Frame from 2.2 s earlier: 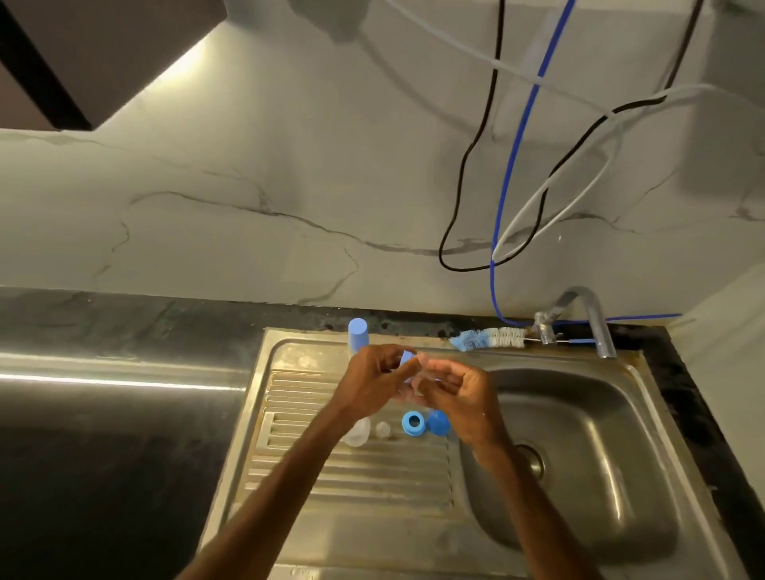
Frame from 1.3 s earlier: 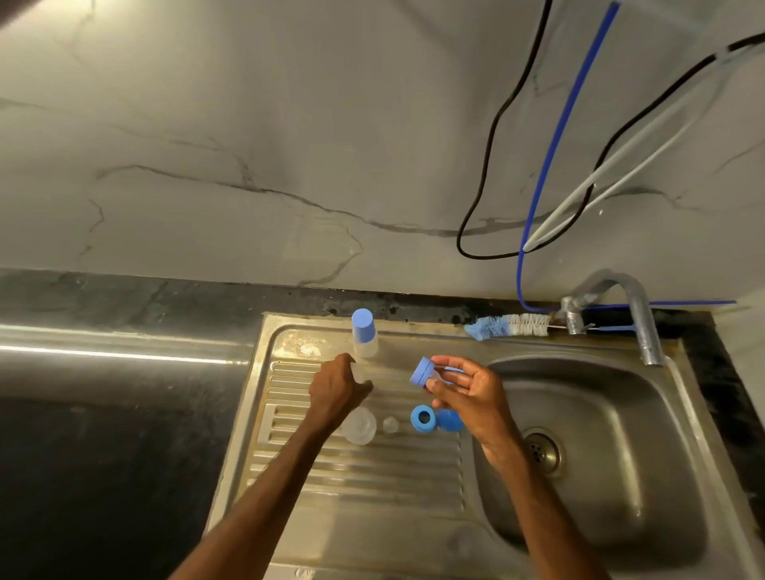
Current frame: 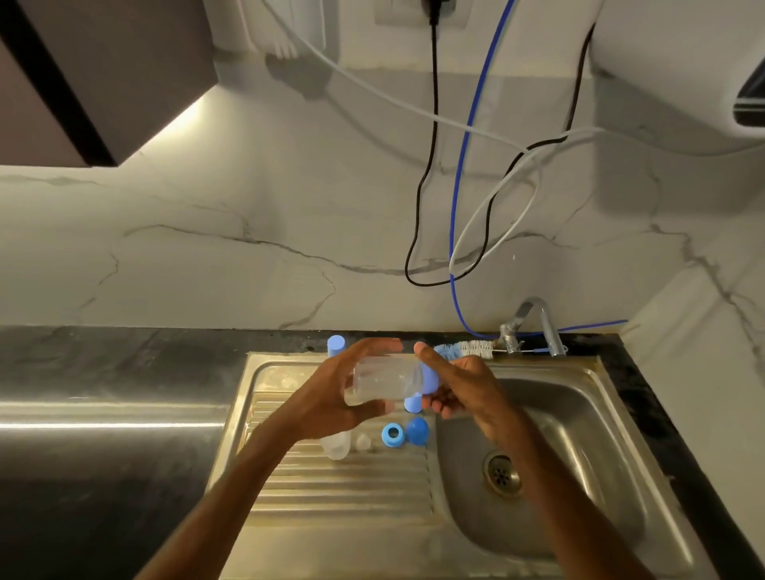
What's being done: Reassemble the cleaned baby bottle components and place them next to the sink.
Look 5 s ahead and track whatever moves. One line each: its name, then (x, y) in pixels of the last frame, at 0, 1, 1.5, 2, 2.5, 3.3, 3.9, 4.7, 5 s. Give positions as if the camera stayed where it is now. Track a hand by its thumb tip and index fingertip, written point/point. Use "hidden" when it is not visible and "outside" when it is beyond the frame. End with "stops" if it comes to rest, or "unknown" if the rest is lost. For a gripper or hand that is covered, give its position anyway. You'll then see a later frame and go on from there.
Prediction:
tall clear baby bottle: (385, 378) (404, 360) (386, 350) (376, 370) (375, 358) (376, 370) (363, 370) stops
periwinkle collar with nipple: (429, 379) (424, 358) (403, 344) (389, 356) (392, 348) (382, 354) (365, 358) stops
periwinkle bottle cap: (414, 403) (414, 403) (414, 403) (412, 395) (410, 338) (387, 341) (366, 346) stops
left hand: (393, 402)/(395, 345) (387, 370)/(419, 332) (373, 360)/(391, 326) (384, 384)/(376, 350) (380, 371)/(382, 334) (351, 382)/(345, 361) (348, 406)/(341, 393) (367, 443)/(364, 412) (363, 440)/(360, 434)
right hand: (421, 348)/(422, 393) (419, 341)/(417, 369) (425, 317)/(401, 365) (410, 399)/(414, 386) (416, 342)/(414, 322) (376, 361)/(391, 336) (357, 366)/(371, 344) (390, 453)/(387, 431) (382, 429)/(383, 418)

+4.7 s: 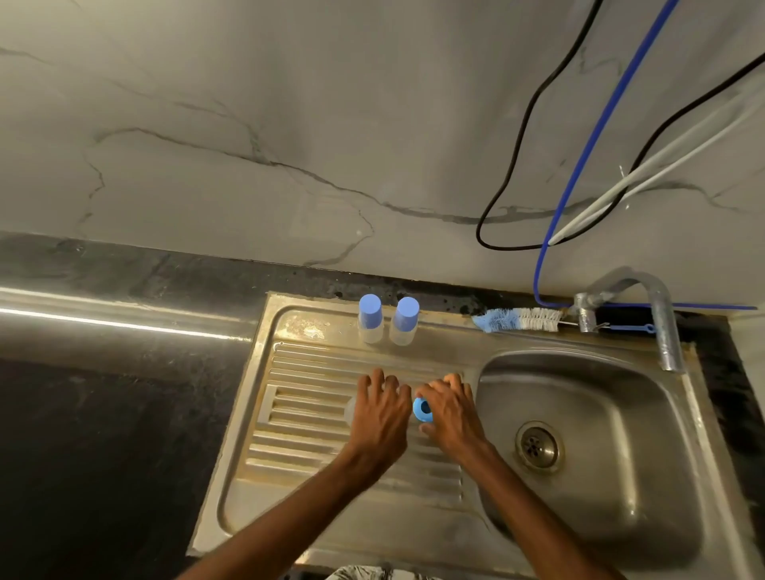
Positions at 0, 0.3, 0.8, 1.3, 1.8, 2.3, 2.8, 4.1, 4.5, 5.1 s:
bright blue screw ring: (422, 409) (423, 399) (450, 390) (472, 427) (497, 438) (478, 419) (490, 414) (460, 409) (455, 420) (448, 420)
clear silicone nipple: hidden hidden (423, 369) (465, 425) (490, 456) (494, 441) (509, 420) (479, 433) (503, 411) (462, 413)
left hand: (397, 422)/(397, 387) (393, 413)/(390, 404) (419, 370)/(415, 366) (458, 432)/(466, 411) (480, 471)/(500, 448) (496, 453)/(493, 398) (497, 422)/(500, 400) (480, 425)/(476, 381) (480, 440)/(473, 402) (481, 441)/(471, 388)
right hand: (422, 431)/(421, 406) (416, 404)/(418, 392) (444, 406)/(451, 376) (465, 456)/(475, 410) (493, 459)/(506, 425) (500, 447)/(492, 417) (529, 429)/(529, 412) (480, 438)/(480, 406) (511, 425)/(501, 397) (461, 419)/(455, 398)

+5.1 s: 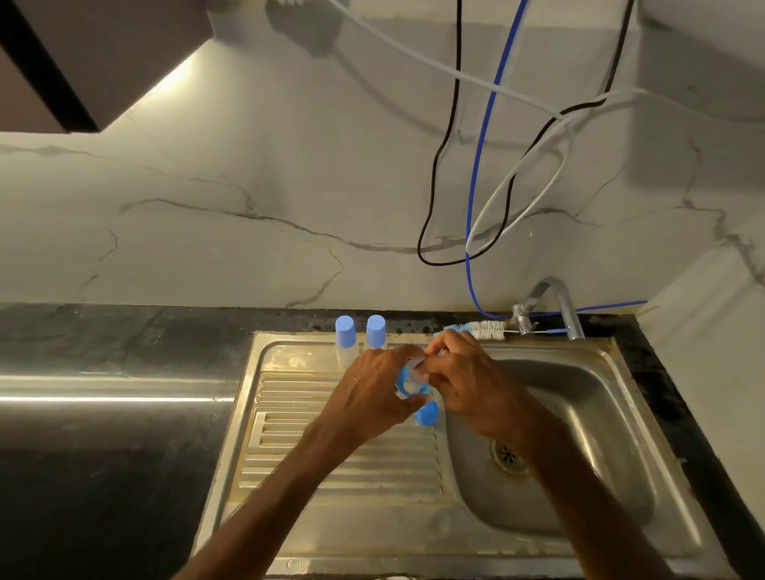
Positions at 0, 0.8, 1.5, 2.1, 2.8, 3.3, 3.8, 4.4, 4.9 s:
bright blue screw ring: (409, 383) (404, 376) (416, 377) (416, 378) (415, 386) (401, 382) (401, 375) (432, 385) (456, 411)
clear silicone nipple: (417, 373) (415, 372) (429, 377) (430, 376) (427, 385) (414, 382) (413, 387) (449, 386) hidden
short clear baby bottle: (344, 420) (344, 420) (344, 420) (344, 420) (344, 420) (344, 420) (351, 420) (380, 385) (416, 416)
left hand: (433, 390)/(422, 353) (432, 379)/(420, 361) (420, 366)/(429, 359) (414, 362)/(432, 363) (416, 369)/(430, 368) (403, 364)/(417, 370) (366, 439)/(353, 395) (379, 378)/(379, 371) (420, 412)/(412, 378)
right hand: (417, 376)/(411, 364) (418, 363)/(415, 362) (428, 376)/(425, 362) (438, 366)/(433, 358) (425, 387)/(422, 366) (421, 379)/(414, 365) (416, 382)/(407, 363) (430, 403)/(432, 370) (453, 397)/(444, 402)

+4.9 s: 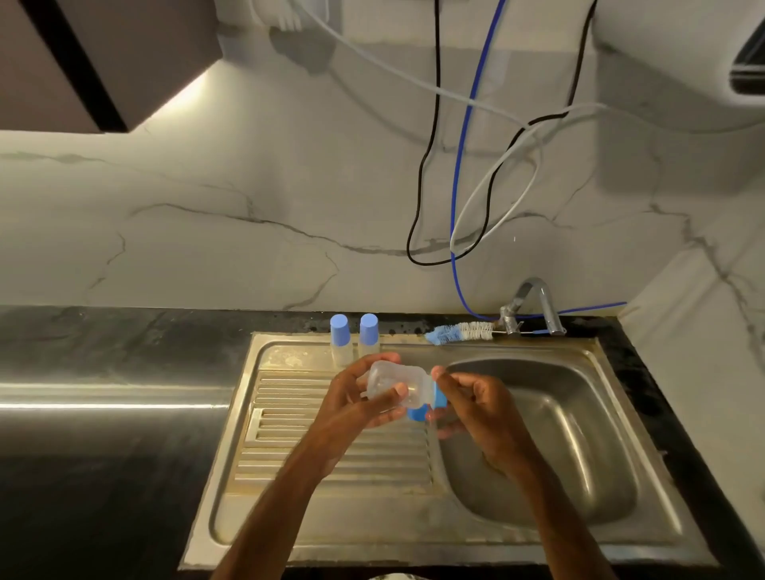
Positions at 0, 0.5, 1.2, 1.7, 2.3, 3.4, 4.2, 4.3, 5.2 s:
bright blue screw ring: (439, 390) (444, 397) (453, 389) (452, 371) (435, 360) (400, 366) (397, 355) (398, 355) hidden
clear silicone nipple: hidden hidden (467, 391) (469, 374) (450, 361) hidden hidden hidden hidden
short clear baby bottle: (399, 385) (404, 413) (419, 397) (422, 371) (403, 337) (387, 359) (385, 349) (387, 348) (385, 333)
bright blue dome cap: (418, 413) (418, 413) (418, 413) (418, 413) (418, 413) (414, 356) (409, 347) (411, 348) (402, 335)
left hand: (405, 388)/(399, 360) (409, 409)/(404, 371) (418, 398)/(412, 361) (422, 382)/(417, 350) (410, 367)/(405, 337) (396, 390)/(392, 354) (404, 376)/(390, 351) (402, 377)/(389, 354) (387, 382)/(378, 366)
right hand: (435, 375)/(429, 384) (445, 376)/(436, 386) (458, 360)/(450, 368) (449, 379)/(444, 360) (429, 341)/(422, 355) (411, 360)/(407, 342) (396, 362)/(404, 343) (397, 360)/(404, 348) (395, 348)/(406, 333)

